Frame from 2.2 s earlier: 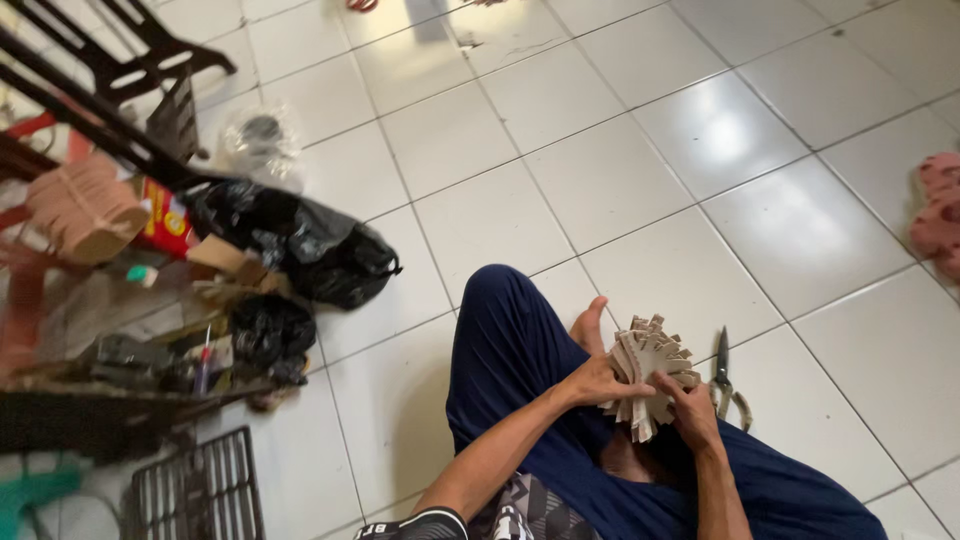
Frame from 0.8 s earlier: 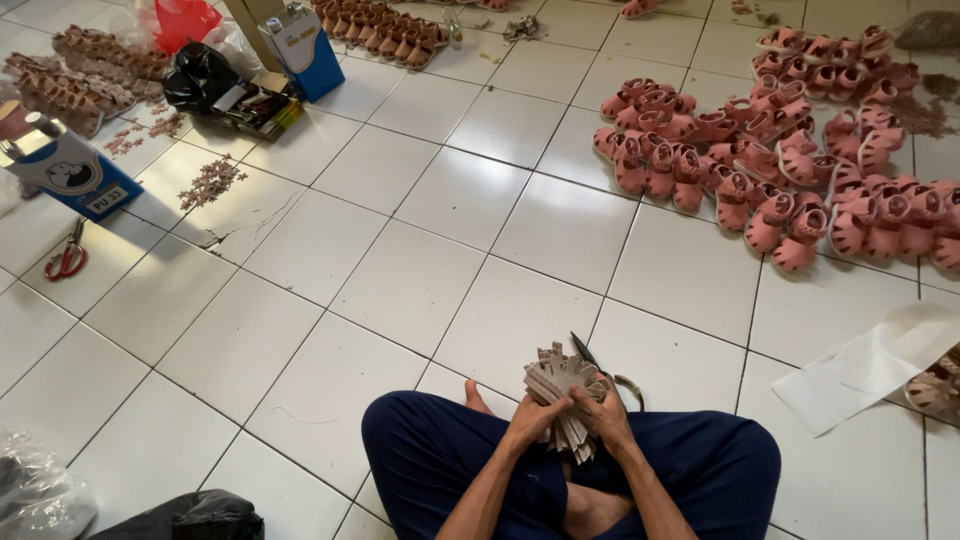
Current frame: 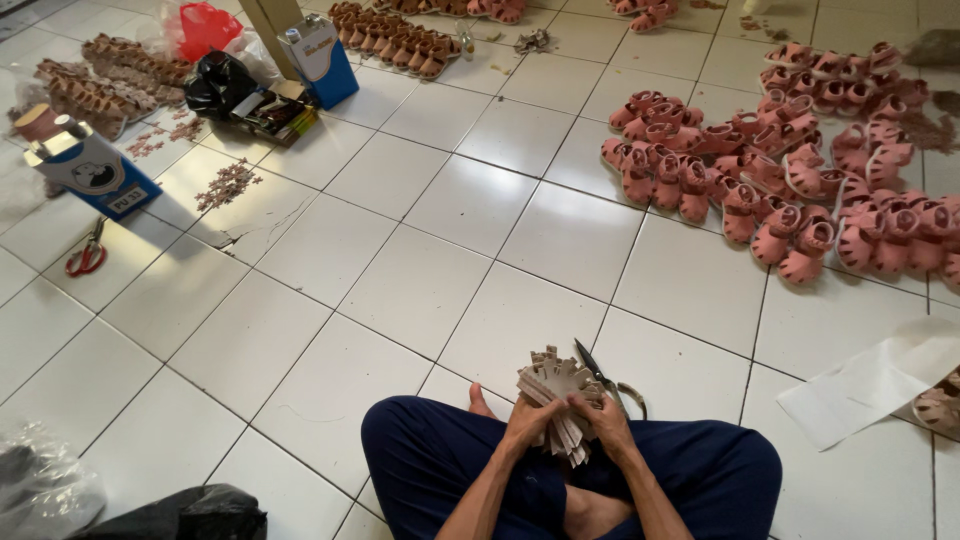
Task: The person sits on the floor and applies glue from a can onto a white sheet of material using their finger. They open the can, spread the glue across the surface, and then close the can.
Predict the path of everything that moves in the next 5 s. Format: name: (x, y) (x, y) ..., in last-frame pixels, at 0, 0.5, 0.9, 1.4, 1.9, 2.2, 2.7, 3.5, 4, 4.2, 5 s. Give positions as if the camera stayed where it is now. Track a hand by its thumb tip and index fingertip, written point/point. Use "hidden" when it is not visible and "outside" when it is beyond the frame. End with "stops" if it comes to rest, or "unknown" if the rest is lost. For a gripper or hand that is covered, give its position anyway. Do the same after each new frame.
stack of notched beige cut pieces: (559, 399) (542, 417) (512, 440) (473, 479) (451, 478) (461, 466) (443, 467) (474, 441) (468, 441) (466, 452) (484, 445)
large black plastic bag with handles: (187, 516) (187, 516) (187, 516) (187, 516) (188, 531) (344, 326) stops
small brown and grey cardboard piece: outside outside outside outside outside outside outside (354, 424) (328, 453) outside outside
small bunch of notched cut pieces: outside outside outside outside outside outside outside (383, 396) (377, 405) stops
left hand: (563, 401)/(559, 391) (551, 419)/(541, 387) (518, 452)/(506, 436) (417, 510)/(380, 502) (221, 503)/(180, 527) (203, 481)/(159, 515) outside (393, 427)/(363, 423) (332, 479)/(332, 464) outside (332, 448)/(327, 447)
right hand: (569, 395)/(570, 393) (554, 411)/(552, 412) (522, 427)/(520, 428) (475, 449)/(480, 461) (452, 452)/(457, 462) (464, 431)/(466, 448) (442, 445)/(448, 457) (485, 422)/(466, 445) (481, 424)/(460, 448) (477, 431)/(459, 441) (499, 424)/(472, 443)

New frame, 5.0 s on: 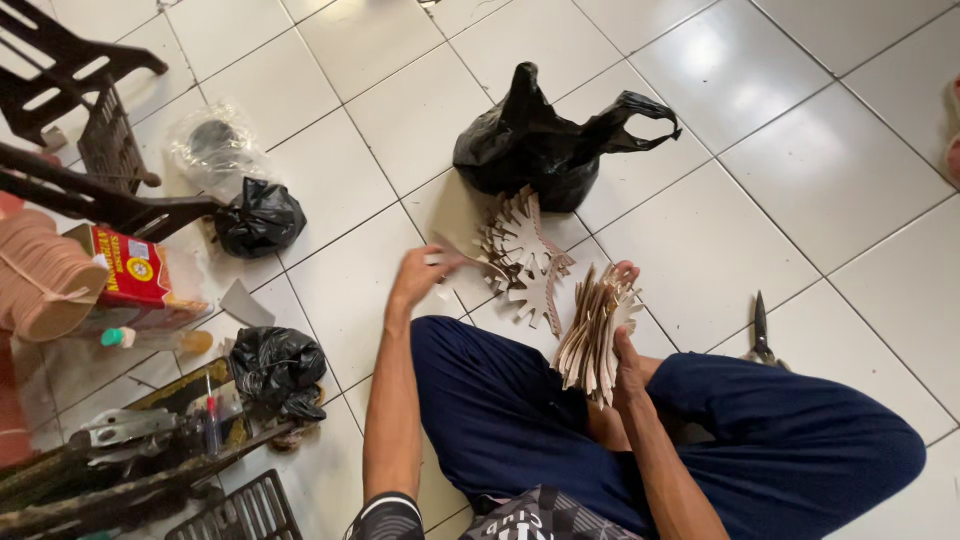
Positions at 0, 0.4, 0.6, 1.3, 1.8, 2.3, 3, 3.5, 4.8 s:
stack of notched beige cut pieces: (595, 333) (603, 333) (601, 331) (570, 288) (536, 287) (672, 312) (680, 262) (646, 256) (594, 14)
large black plastic bag with handles: (533, 153) (533, 153) (533, 153) (533, 153) (533, 153) (533, 153) (520, 168) (275, 261) hidden
small bunch of notched cut pieces: (521, 245) (521, 245) (532, 240) (522, 271) (501, 279) hidden hidden hidden hidden
left hand: (464, 261)/(457, 257) (542, 290)/(525, 281) (534, 249)/(508, 236) (531, 278)/(509, 280) (538, 303)/(528, 286) (585, 329)/(594, 279) (561, 200)/(566, 158) (336, 273)/(331, 257) (528, 52)/(512, 40)
right hand: (623, 324)/(583, 324) (631, 327)/(592, 322) (630, 325)/(588, 322) (585, 294)/(566, 283) (574, 296)/(550, 285) (683, 307)/(651, 286) (663, 274)/(636, 262) (657, 269)/(631, 258) outside/(616, 1)

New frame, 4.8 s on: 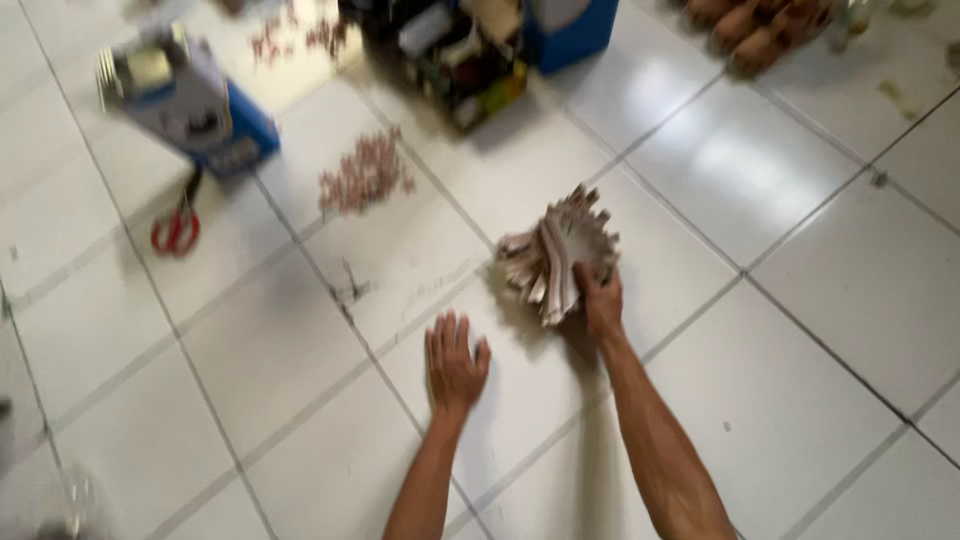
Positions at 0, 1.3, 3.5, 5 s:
stack of notched beige cut pieces: (559, 255) (523, 140) stops
left hand: (482, 335)/(461, 314) (503, 420)/(486, 387) outside outside
right hand: (576, 256)/(586, 251) (542, 451)/(573, 407) outside outside

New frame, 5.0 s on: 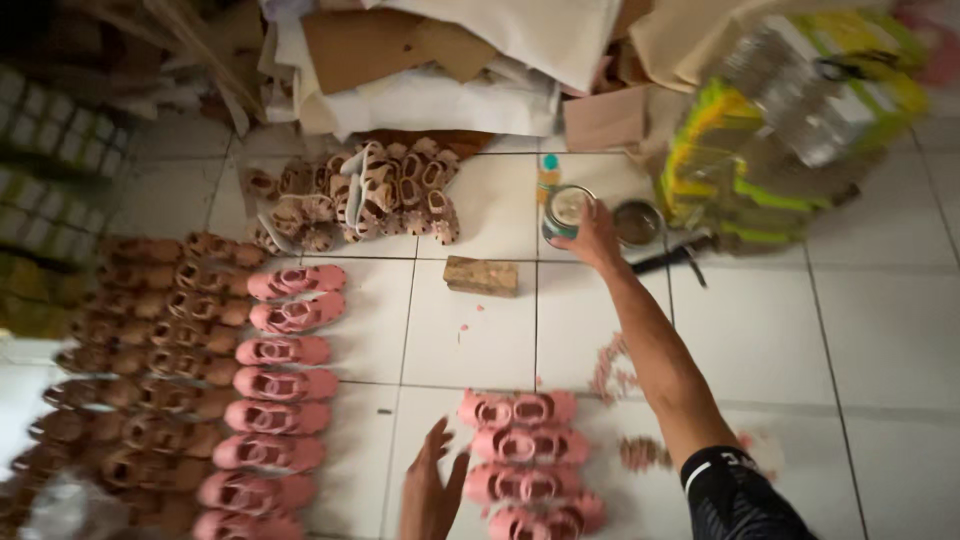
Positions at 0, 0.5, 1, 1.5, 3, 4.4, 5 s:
round metal glue can: (567, 214) (562, 266) outside hidden hidden hidden hidden
round metal can lid: (570, 206) (564, 257) outside hidden hidden hidden hidden
left hand: (462, 452)/(442, 419) (456, 432)/(440, 404) outside/(531, 479) unknown
right hand: (541, 240)/(581, 181) (553, 285)/(571, 236) outside/(631, 434) unknown

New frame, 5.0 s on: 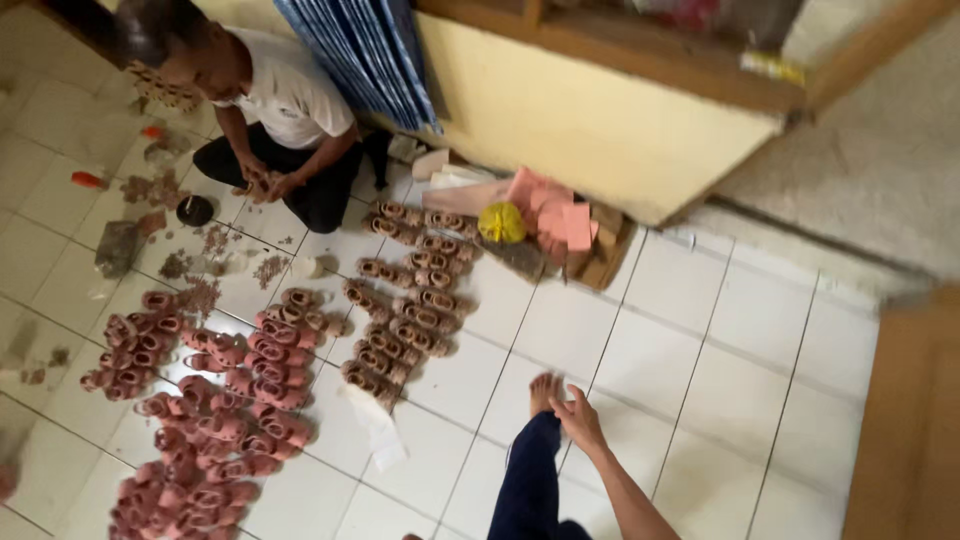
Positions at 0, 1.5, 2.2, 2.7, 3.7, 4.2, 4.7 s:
white and pink sheets of material: (465, 192) (455, 181) (446, 205) (466, 432) outside outside outside
left hand: (447, 498)/(437, 496) (502, 254)/(493, 253) (496, 237)/(463, 235) (500, 459)/(472, 463) outside outside outside
right hand: (547, 396)/(567, 380) (479, 182)/(485, 174) (493, 185)/(485, 180) (461, 363)/(481, 408) outside outside outside

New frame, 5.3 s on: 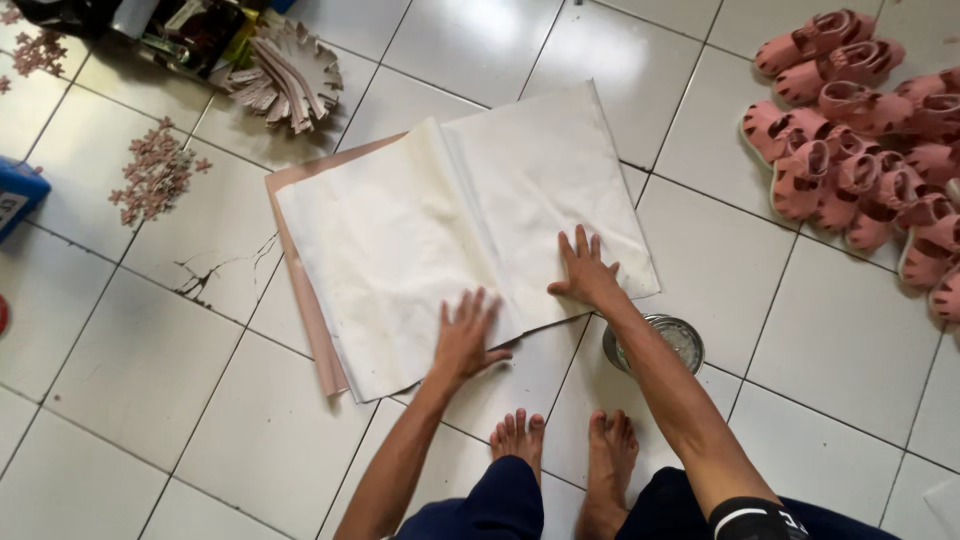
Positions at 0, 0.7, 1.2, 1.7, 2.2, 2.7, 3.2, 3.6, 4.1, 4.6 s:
round metal glue can: (648, 348) (648, 348) (648, 348) (648, 348) (648, 348) (648, 348) (648, 348) (648, 348) (545, 380) (562, 379)
round metal can lid: (667, 347) (667, 347) (667, 347) (667, 347) (667, 347) (667, 347) (667, 347) (667, 347) (563, 402) (624, 397)
white and pink sheets of material: (458, 240) (470, 247) (481, 242) (484, 241) (488, 245) (504, 235) (519, 279) stops
left hand: (494, 333)/(475, 294) (289, 368)/(290, 364) (456, 319)/(452, 287) (451, 316)/(444, 283) (453, 311)/(441, 275) (462, 302)/(451, 260) (459, 287)/(459, 248) (586, 457)/(606, 392) (545, 433)/(542, 350) (554, 431)/(551, 353)
right hand: (546, 293)/(563, 228) (582, 282)/(621, 220) (586, 288)/(633, 231) (590, 292)/(639, 237) (591, 294)/(642, 245) (594, 292)/(648, 244) (729, 306)/(733, 280) (679, 351)/(716, 294) (541, 409)/(582, 360) (659, 375)/(640, 361)

